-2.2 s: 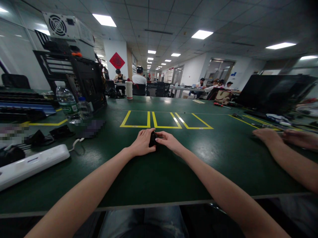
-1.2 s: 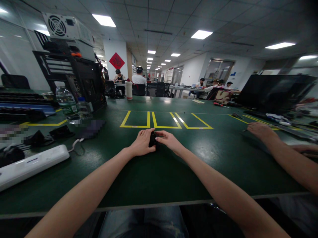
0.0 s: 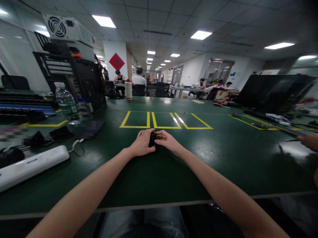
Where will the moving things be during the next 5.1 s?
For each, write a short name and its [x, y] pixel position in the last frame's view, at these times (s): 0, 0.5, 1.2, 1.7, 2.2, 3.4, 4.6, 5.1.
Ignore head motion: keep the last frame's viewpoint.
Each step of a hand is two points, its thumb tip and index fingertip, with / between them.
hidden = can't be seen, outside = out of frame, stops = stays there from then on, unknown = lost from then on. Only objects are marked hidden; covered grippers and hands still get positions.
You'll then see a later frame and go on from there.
small black plastic assembly: [153, 139] [153, 139] [153, 139] [153, 139] [153, 139] [156, 138] [7, 191] [42, 180]
right hand: [156, 141]/[155, 135] [156, 141]/[155, 134] [156, 142]/[156, 135] [156, 143]/[155, 134] [156, 142]/[155, 134] [160, 146]/[161, 136] outside/[19, 176] [37, 190]/[52, 169]

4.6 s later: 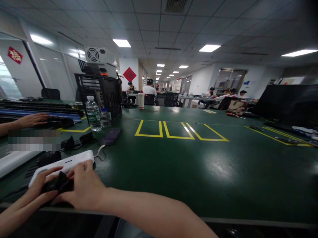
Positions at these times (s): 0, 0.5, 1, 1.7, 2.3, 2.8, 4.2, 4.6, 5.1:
small black plastic assembly: [60, 184] [80, 178] [97, 175] [169, 150] stops
right hand: [51, 205]/[67, 173] [79, 186]/[88, 170] [95, 182]/[100, 170] [175, 151]/[176, 147] [175, 152]/[172, 146] [174, 151]/[172, 143] [174, 151]/[172, 146] stops

